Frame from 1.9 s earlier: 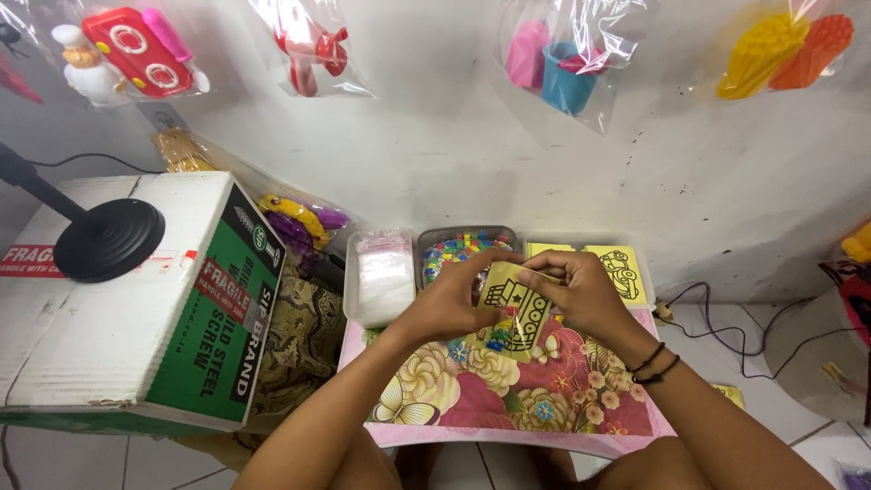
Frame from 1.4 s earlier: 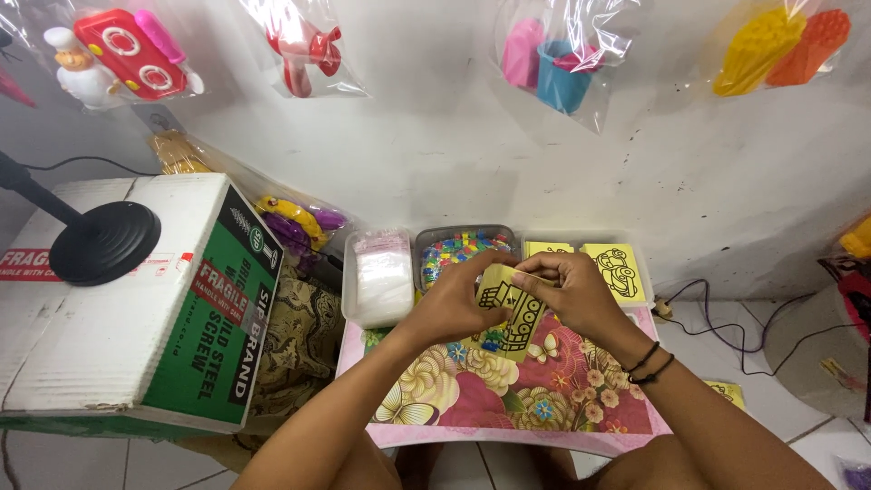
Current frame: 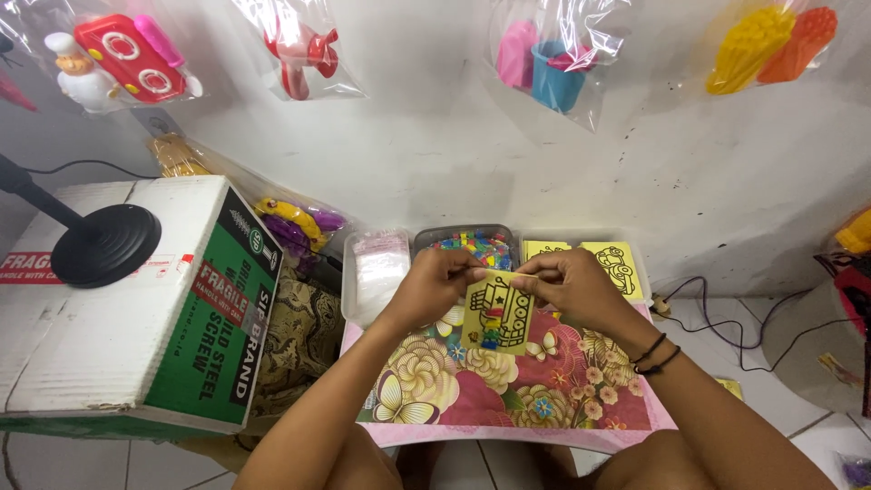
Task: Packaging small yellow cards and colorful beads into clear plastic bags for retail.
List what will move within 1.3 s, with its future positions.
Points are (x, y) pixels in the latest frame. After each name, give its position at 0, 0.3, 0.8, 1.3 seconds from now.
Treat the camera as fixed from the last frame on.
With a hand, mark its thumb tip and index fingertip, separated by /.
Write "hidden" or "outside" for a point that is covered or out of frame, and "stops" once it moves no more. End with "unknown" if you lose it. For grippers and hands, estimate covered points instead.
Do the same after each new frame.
clear bag filled with yellow card and beads: (497, 313) (503, 311) (502, 286) (535, 271)
left hand: (481, 275)/(484, 278) (479, 267)/(484, 278) (483, 271)/(472, 276) (485, 295)/(480, 303)
right hand: (519, 284)/(513, 283) (527, 275)/(523, 275) (526, 271)/(525, 241) (563, 257)/(566, 254)

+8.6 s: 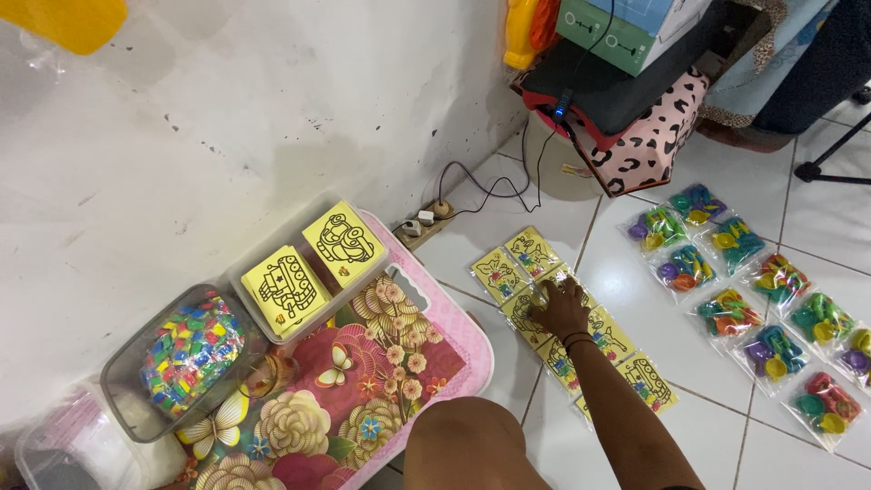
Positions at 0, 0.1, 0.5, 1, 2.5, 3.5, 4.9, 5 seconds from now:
empty clear plastic bag: hidden hidden hidden hidden hidden hidden (131, 421) (160, 406)
right hand: (531, 309)/(544, 284) (530, 306)/(544, 285) (534, 306)/(544, 286) (495, 312)/(495, 299) outside/(125, 464) (255, 432)/(267, 414) (166, 383)/(212, 390) (186, 376)/(189, 376)

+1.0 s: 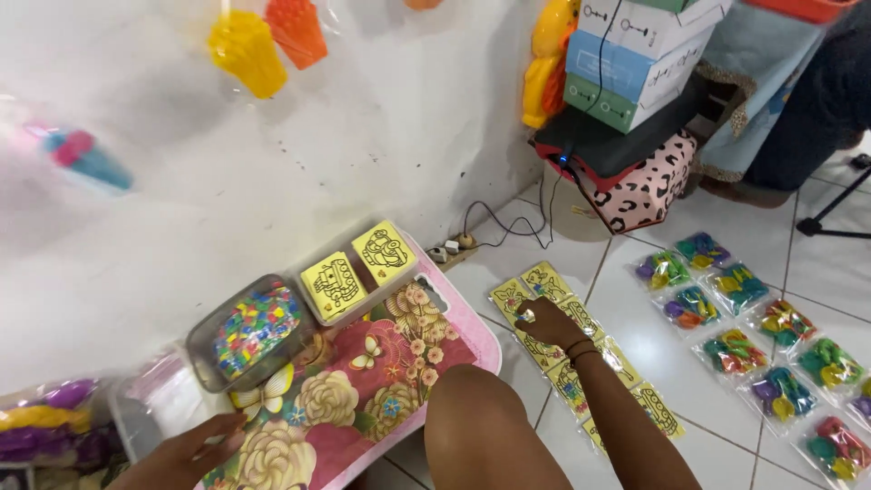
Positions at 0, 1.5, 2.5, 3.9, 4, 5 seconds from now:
empty clear plastic bag: hidden hidden hidden (240, 359) (262, 350) (246, 377)
left hand: (233, 440)/(242, 424) (177, 405)/(189, 383) (231, 414)/(205, 426) (239, 407)/(249, 396) (252, 426)/(268, 397) (251, 368)/(247, 355)
right hand: (519, 325)/(519, 315) (219, 412)/(227, 396) (314, 396)/(324, 384) (261, 338)/(296, 347) (277, 334)/(276, 336) (245, 346)/(246, 343)

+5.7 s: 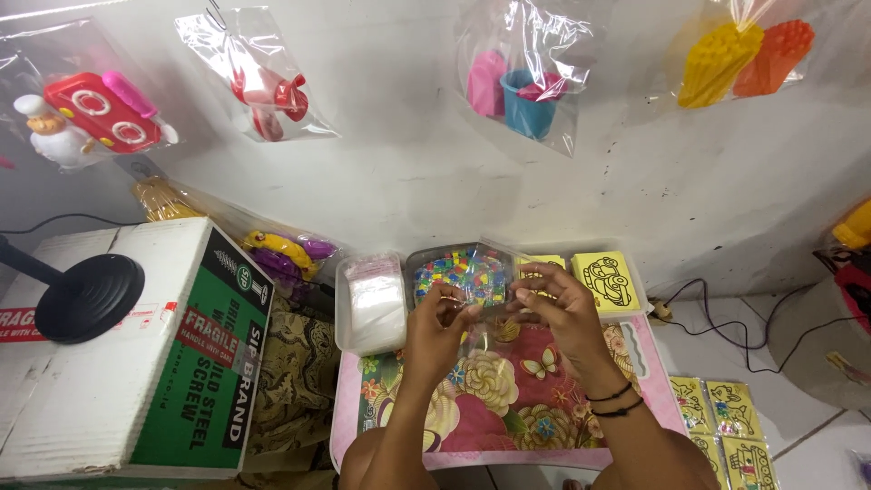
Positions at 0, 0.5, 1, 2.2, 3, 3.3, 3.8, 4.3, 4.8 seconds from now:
empty clear plastic bag: (490, 316) (482, 289) (485, 311) (489, 299) (486, 306) (479, 301) (485, 308) (485, 310) (480, 304)
left hand: (476, 307)/(466, 300) (457, 304)/(451, 288) (464, 322)/(467, 294) (458, 298)/(466, 313) (456, 303)/(462, 302) (452, 298)/(456, 299) (457, 301)/(462, 310) (455, 298)/(463, 304) (446, 296)/(461, 305)
right hand: (521, 293)/(522, 268) (530, 289)/(521, 280) (522, 295)/(521, 291) (557, 273)/(545, 284) (548, 272)/(514, 289) (550, 270)/(512, 292) (565, 268)/(510, 279) (556, 273)/(508, 319) (557, 270)/(511, 321)

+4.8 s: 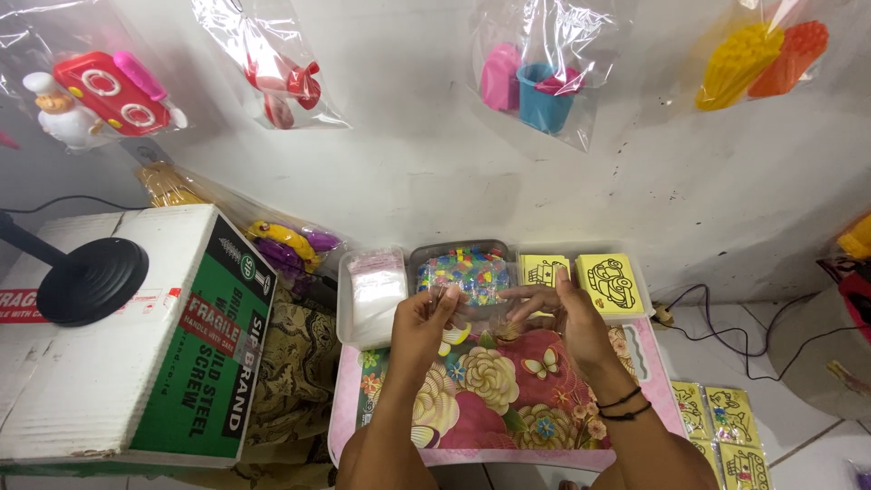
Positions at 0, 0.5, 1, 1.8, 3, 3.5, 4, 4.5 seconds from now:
empty clear plastic bag: (485, 299) (483, 296) (483, 300) (481, 299) (473, 282) stops
left hand: (451, 291)/(465, 300) (455, 289)/(469, 306) (456, 290)/(468, 308) (459, 296)/(463, 295) (431, 281)/(433, 285) stops
right hand: (564, 268)/(515, 318) (570, 268)/(515, 270) (576, 265)/(514, 271) (576, 267)/(511, 291) (563, 277)/(560, 279) (545, 295)/(543, 290) (541, 303)/(543, 295) (553, 287)/(558, 279)

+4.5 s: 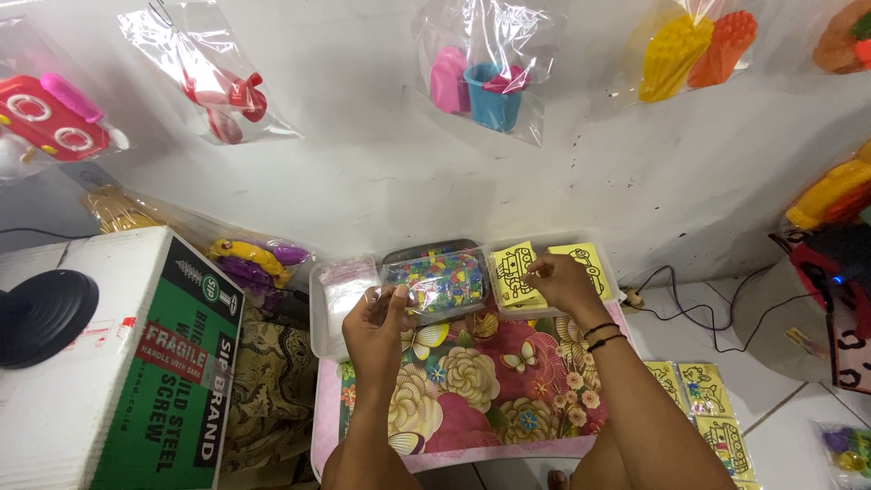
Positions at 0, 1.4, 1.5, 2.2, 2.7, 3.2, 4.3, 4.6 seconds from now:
yellow card with tank drawing: (516, 272) (517, 246) (517, 247) (511, 260) (505, 265) (500, 270) (491, 275) (493, 273)
left hand: (400, 289)/(404, 294) (403, 286)/(408, 290) (402, 287)/(407, 291) (394, 287)/(399, 291) (390, 286)/(396, 287) (393, 287)/(399, 287) (429, 302)/(430, 293) (426, 299)/(427, 292)
right hand: (523, 282)/(528, 274) (545, 252)/(558, 225) (545, 258)/(564, 233) (544, 267)/(549, 255) (540, 273)/(543, 259) (535, 274)/(539, 256) (526, 275)/(531, 257) (530, 274)/(532, 257)

